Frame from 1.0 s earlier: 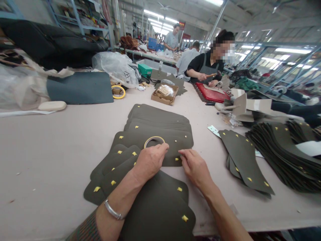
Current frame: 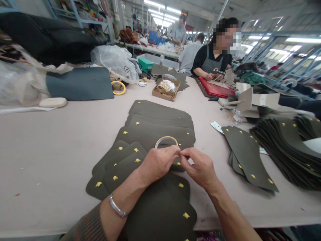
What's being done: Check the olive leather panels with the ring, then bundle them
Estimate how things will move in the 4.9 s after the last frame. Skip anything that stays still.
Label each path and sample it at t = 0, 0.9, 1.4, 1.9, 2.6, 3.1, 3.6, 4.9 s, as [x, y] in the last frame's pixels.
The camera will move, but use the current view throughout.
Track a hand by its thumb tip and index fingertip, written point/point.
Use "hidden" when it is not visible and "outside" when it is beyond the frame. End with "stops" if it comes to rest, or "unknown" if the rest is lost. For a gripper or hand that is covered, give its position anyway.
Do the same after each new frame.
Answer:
yellow tape roll: [167, 146] [162, 147] [162, 147] [162, 148] [161, 146] [168, 151] [172, 151] [165, 147]
left hand: [176, 156]/[178, 155] [171, 158]/[171, 159] [170, 157]/[171, 158] [170, 157]/[172, 158] [171, 153]/[175, 151] [176, 160]/[180, 154] [181, 162]/[179, 166] [172, 157]/[174, 159]
right hand: [184, 156]/[179, 158] [179, 145]/[178, 148] [183, 149]/[178, 148] [179, 146]/[179, 148] [185, 153]/[177, 148] [183, 160]/[178, 162] [186, 156]/[186, 160] [190, 160]/[186, 160]

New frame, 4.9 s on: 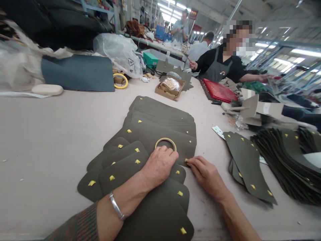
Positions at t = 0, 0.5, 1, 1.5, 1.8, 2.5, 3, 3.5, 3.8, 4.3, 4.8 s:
yellow tape roll: [166, 148] [165, 148] [168, 147] [169, 148] [172, 154] [172, 155] [168, 151] stops
left hand: [172, 159]/[174, 162] [173, 159]/[173, 162] [175, 157]/[179, 157] [177, 157]/[181, 151] [180, 164]/[186, 150] [182, 165]/[181, 170] [177, 164]/[177, 166] [176, 164]/[176, 166] [176, 163]/[176, 166] [176, 163]/[176, 165] [175, 161]/[176, 163]
right hand: [191, 164]/[186, 164] [187, 160]/[187, 162] [192, 162]/[186, 157] [190, 166]/[182, 165] [192, 168]/[185, 162] [189, 167]/[186, 170] [192, 158]/[190, 160] [192, 157]/[191, 154] [193, 162]/[186, 160] [193, 166]/[189, 159] [197, 160]/[192, 152]

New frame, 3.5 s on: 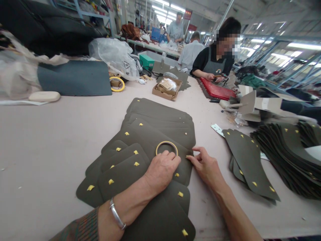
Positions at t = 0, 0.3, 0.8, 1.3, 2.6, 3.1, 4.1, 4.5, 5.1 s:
right hand: [191, 157]/[191, 153] [193, 162]/[185, 160] [193, 166]/[189, 159] [196, 160]/[191, 151] [187, 164]/[185, 167] [190, 154]/[189, 157] [188, 155]/[185, 154] [193, 158]/[188, 154] [186, 152]/[184, 154]

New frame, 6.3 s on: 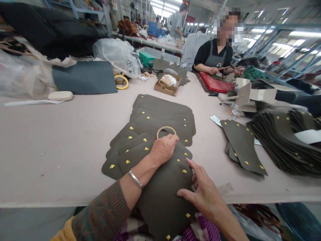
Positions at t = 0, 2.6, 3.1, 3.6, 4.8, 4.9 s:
yellow tape roll: [167, 135] [151, 111] [178, 104] [171, 121] [170, 128] [170, 128]
pile of olive leather panels: [160, 184] hidden [149, 166] [148, 162] stops
left hand: [175, 142]/[176, 144] [155, 120]/[155, 118] [181, 112]/[184, 112] [175, 124]/[178, 123] [177, 131]/[177, 137] [177, 131]/[178, 136]

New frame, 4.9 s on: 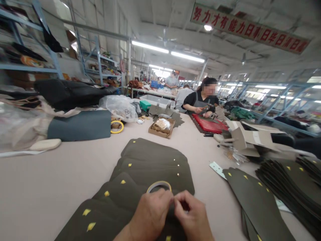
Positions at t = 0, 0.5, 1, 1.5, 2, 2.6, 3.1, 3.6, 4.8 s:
yellow tape roll: [159, 191] [157, 188] [156, 189] [156, 189] [155, 189] [156, 189] [155, 187] [159, 188] [166, 195]
left hand: [168, 197]/[169, 205] [166, 202]/[168, 204] [164, 206]/[167, 207] [163, 204]/[167, 207] [163, 204]/[167, 206] [165, 204]/[168, 206] [165, 200]/[168, 201] [168, 197]/[173, 193] [173, 209]/[177, 201]
right hand: [177, 201]/[175, 208] [181, 199]/[181, 203] [176, 201]/[175, 205] [177, 201]/[175, 204] [181, 207]/[177, 203] [177, 198]/[176, 199] [178, 200]/[178, 200] [182, 208]/[180, 210] [182, 210]/[176, 212]

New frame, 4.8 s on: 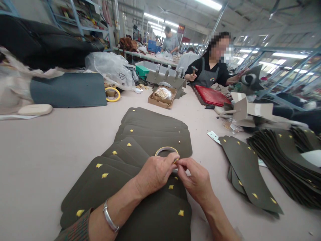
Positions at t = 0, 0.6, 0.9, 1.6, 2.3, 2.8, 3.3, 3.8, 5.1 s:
left hand: [173, 165]/[178, 160] [176, 163]/[176, 168] [172, 164]/[172, 166] [172, 165]/[172, 166] [171, 163]/[173, 165] [174, 156]/[178, 154] [175, 160]/[179, 152] [174, 160]/[173, 163] [171, 163]/[171, 165]
right hand: [182, 166]/[177, 167] [184, 158]/[183, 161] [185, 161]/[184, 162] [187, 160]/[188, 159] [182, 160]/[180, 161] [187, 173]/[178, 175] [182, 161]/[176, 161] [179, 160]/[177, 162] [180, 155]/[177, 155]

